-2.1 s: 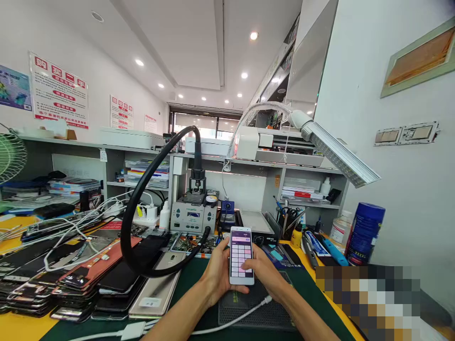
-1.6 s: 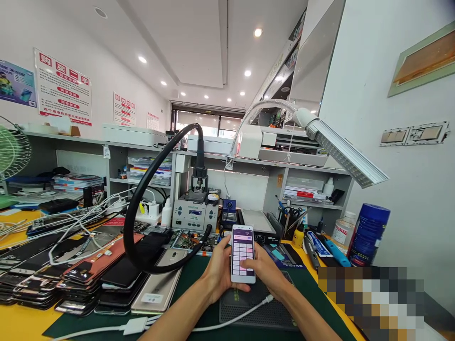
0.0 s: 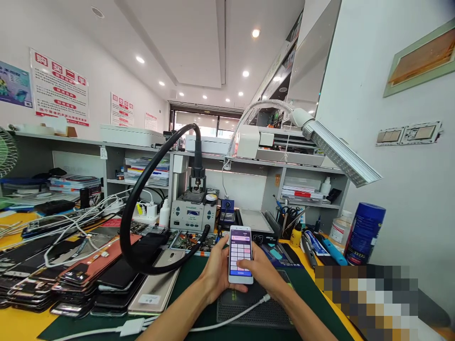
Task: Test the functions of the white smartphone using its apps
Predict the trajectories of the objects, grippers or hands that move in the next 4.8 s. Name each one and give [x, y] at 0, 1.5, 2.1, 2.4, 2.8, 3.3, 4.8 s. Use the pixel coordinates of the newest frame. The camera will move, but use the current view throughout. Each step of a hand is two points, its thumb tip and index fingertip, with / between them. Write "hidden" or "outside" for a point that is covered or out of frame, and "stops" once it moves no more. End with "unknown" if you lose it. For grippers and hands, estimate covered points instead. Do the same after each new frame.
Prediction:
right hand: [240, 263]/[236, 243] [239, 258]/[236, 242] [243, 252]/[237, 242] [244, 245]/[237, 240] [246, 241]/[238, 241] stops

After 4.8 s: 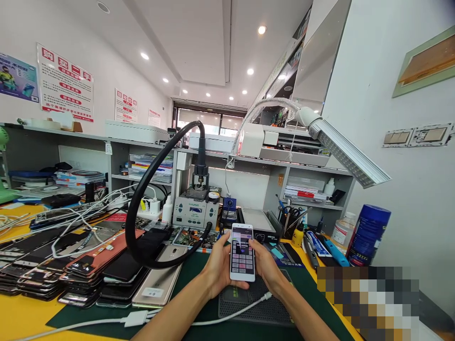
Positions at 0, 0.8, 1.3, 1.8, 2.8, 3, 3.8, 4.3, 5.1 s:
right hand: [249, 238]/[240, 240] [249, 238]/[239, 238] [250, 237]/[240, 238] [250, 236]/[239, 240] [251, 236]/[238, 240] [251, 236]/[239, 240] [248, 239]/[240, 237] [249, 253]/[238, 236] [248, 250]/[239, 238]

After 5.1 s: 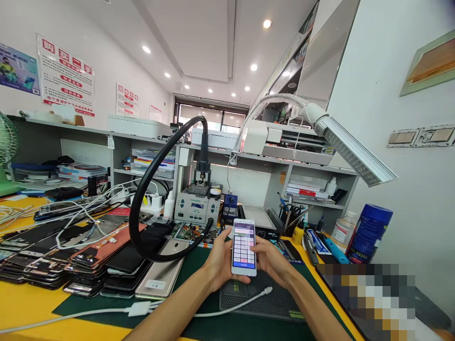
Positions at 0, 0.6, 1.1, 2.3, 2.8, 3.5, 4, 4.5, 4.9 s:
left hand: [232, 227]/[251, 241] [233, 227]/[251, 241] [234, 227]/[252, 241] [237, 229]/[253, 241] [239, 229]/[254, 242] [239, 229]/[254, 243] [237, 228]/[254, 243] [242, 230]/[254, 242] [247, 236]/[254, 246]
right hand: [250, 246]/[240, 234] [252, 235]/[240, 235] [250, 237]/[241, 234] [251, 254]/[239, 235] [246, 242]/[239, 238] [253, 231]/[240, 239] [254, 232]/[240, 240] [247, 236]/[239, 237] [261, 225]/[240, 236]

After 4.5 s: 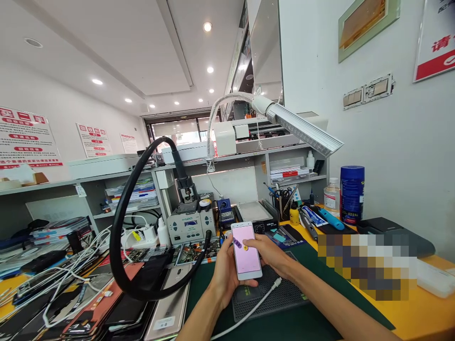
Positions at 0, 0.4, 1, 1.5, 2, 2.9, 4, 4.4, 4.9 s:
left hand: [235, 235]/[252, 241] [241, 239]/[253, 245] [227, 233]/[253, 245] [235, 234]/[255, 243] [249, 244]/[253, 250] [230, 234]/[253, 243] [236, 237]/[252, 244] [231, 235]/[252, 245] [232, 235]/[253, 247]
right hand: [243, 238]/[238, 241] [252, 223]/[237, 240] [248, 230]/[239, 249] [253, 224]/[239, 244] [251, 225]/[237, 244] [244, 247]/[239, 245] [251, 225]/[238, 242] [246, 243]/[239, 245] [250, 228]/[241, 243]

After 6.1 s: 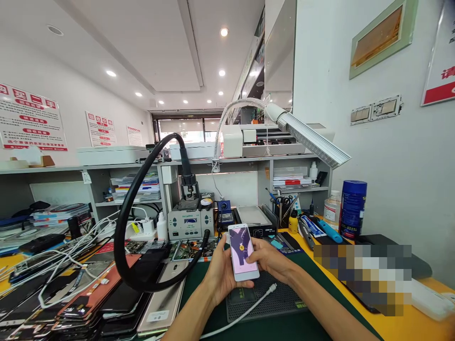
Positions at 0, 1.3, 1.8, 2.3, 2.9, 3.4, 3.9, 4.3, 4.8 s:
left hand: [229, 234]/[250, 247] [236, 238]/[250, 247] [239, 244]/[250, 248] [246, 265]/[249, 250] [232, 236]/[250, 247] [232, 235]/[252, 248] [230, 234]/[250, 246] [246, 265]/[249, 251] [245, 270]/[248, 252]
right hand: [247, 261]/[238, 246] [250, 230]/[240, 244] [248, 257]/[240, 246] [252, 228]/[240, 242] [244, 245]/[239, 246] [244, 241]/[240, 248] [254, 227]/[240, 242] [252, 228]/[239, 243] [245, 261]/[240, 248]

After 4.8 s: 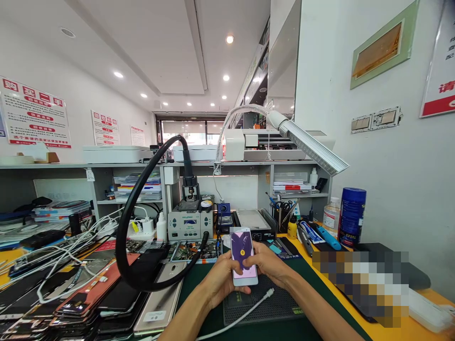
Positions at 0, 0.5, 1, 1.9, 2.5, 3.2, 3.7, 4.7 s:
left hand: [243, 273]/[246, 255] [247, 280]/[253, 264] [244, 275]/[249, 257] [239, 264]/[246, 253] [228, 235]/[248, 249] [234, 239]/[249, 250] [240, 252]/[248, 252] [244, 260]/[246, 253]
right hand: [244, 264]/[238, 251] [251, 231]/[244, 253] stops

